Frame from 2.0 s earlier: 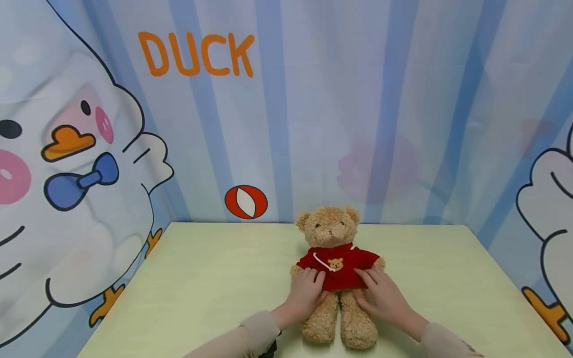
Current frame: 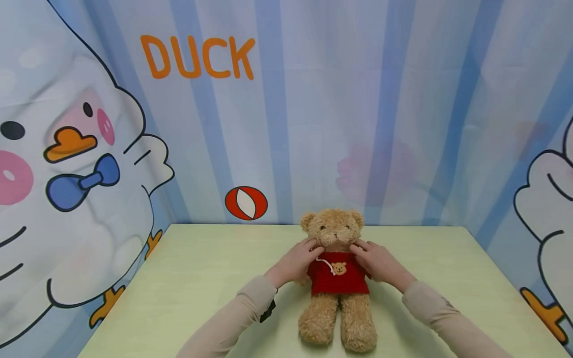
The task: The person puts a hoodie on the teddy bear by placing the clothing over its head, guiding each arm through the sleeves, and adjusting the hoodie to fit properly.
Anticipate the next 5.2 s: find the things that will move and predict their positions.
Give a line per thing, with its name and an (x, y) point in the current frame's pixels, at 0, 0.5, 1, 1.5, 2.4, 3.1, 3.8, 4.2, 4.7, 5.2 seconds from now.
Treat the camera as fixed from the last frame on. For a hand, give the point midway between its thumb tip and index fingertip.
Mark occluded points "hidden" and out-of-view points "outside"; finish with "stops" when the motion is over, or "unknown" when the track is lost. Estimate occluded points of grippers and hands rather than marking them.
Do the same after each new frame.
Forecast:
left hand: (316, 260) (313, 244) (302, 262) (298, 260) (299, 257) (323, 289) (326, 274) (322, 282) (320, 285) (311, 285)
right hand: (348, 250) (350, 248) (357, 257) (360, 254) (362, 258) (347, 287) (353, 249) (351, 256) (348, 283) (358, 284)

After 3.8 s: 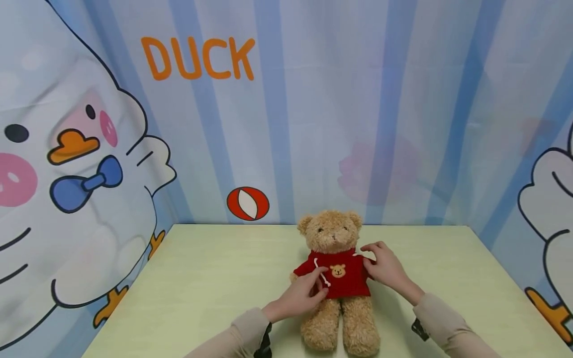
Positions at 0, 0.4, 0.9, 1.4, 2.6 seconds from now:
left hand: (327, 274) (323, 282) (321, 285) (312, 285) unknown
right hand: (355, 249) (353, 256) (349, 283) (359, 284) unknown

